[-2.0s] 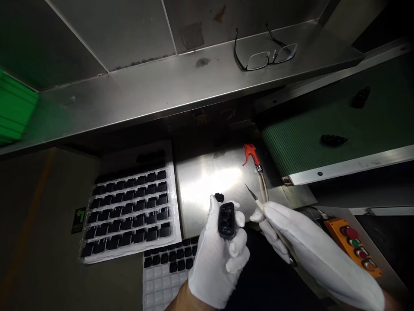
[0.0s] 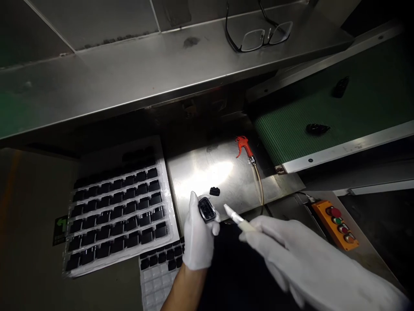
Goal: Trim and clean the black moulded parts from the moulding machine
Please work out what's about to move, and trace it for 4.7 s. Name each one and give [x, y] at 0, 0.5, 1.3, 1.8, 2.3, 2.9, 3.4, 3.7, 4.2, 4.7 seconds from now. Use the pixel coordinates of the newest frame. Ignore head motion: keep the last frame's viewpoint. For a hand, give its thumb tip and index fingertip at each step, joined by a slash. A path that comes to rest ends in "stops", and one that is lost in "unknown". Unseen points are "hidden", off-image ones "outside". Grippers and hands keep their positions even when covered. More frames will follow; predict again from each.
black moulded plastic shell: [206, 209] [201, 204] [196, 198] stops
black moulded plastic shell: [215, 192] [215, 192] [272, 197] [274, 204] [270, 194] [269, 189] [206, 227] [181, 238] [174, 237] [168, 236]
white-handled trimming knife: [249, 229] [271, 231] [317, 220] [304, 225] [304, 215] [304, 216] [232, 191] [220, 188] [219, 189] [227, 190]
left hand: [201, 194]/[213, 204] [203, 197]/[202, 189] [247, 197]/[255, 182] [247, 207]/[264, 187] [245, 201]/[259, 186] [244, 194]/[259, 185] [200, 212]/[209, 216] [183, 218]/[198, 225] [174, 219]/[191, 222] [180, 232]/[184, 223]
right hand: [245, 229]/[261, 264] [260, 219]/[256, 236] [291, 212]/[292, 242] [287, 212]/[273, 233] [284, 204]/[285, 240] [286, 202]/[271, 222] [230, 193]/[230, 194] [222, 193]/[221, 186] [222, 193]/[222, 186] [194, 205]/[190, 192]

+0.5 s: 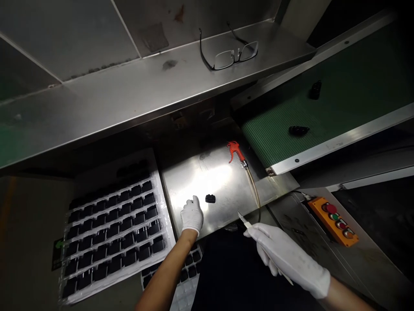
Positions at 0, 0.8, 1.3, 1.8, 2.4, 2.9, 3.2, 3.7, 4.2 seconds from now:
black moulded plastic shell: [210, 199] [249, 206] [244, 216] [239, 207] [239, 202] [191, 241] [165, 256] [159, 254] [150, 255]
white-handled trimming knife: [257, 238] [291, 226] [280, 232] [277, 223] [279, 223] [225, 198] [214, 196] [214, 197] [220, 197]
left hand: [198, 206]/[196, 198] [232, 206]/[240, 190] [229, 218]/[245, 196] [226, 212]/[240, 196] [226, 204]/[239, 194] [189, 225]/[198, 228] [172, 233]/[187, 238] [164, 234]/[181, 236] [168, 249]/[172, 238]
right hand: [248, 226]/[247, 243] [271, 218]/[276, 248] [267, 219]/[259, 240] [263, 212]/[268, 247] [265, 209]/[256, 229] [224, 200]/[224, 200] [217, 200]/[216, 193] [217, 200]/[217, 193] [189, 216]/[184, 203]

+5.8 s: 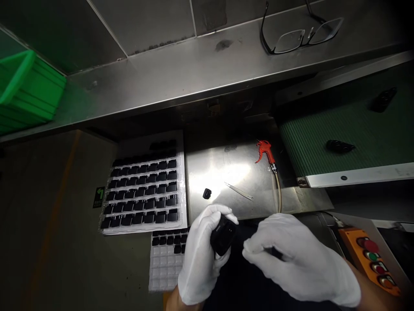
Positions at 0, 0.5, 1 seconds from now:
left hand: [224, 218]/[234, 217] [238, 232]/[242, 218] [225, 218]/[235, 212]
right hand: [250, 249]/[252, 263] [249, 262]/[246, 273] [242, 262]/[234, 268]

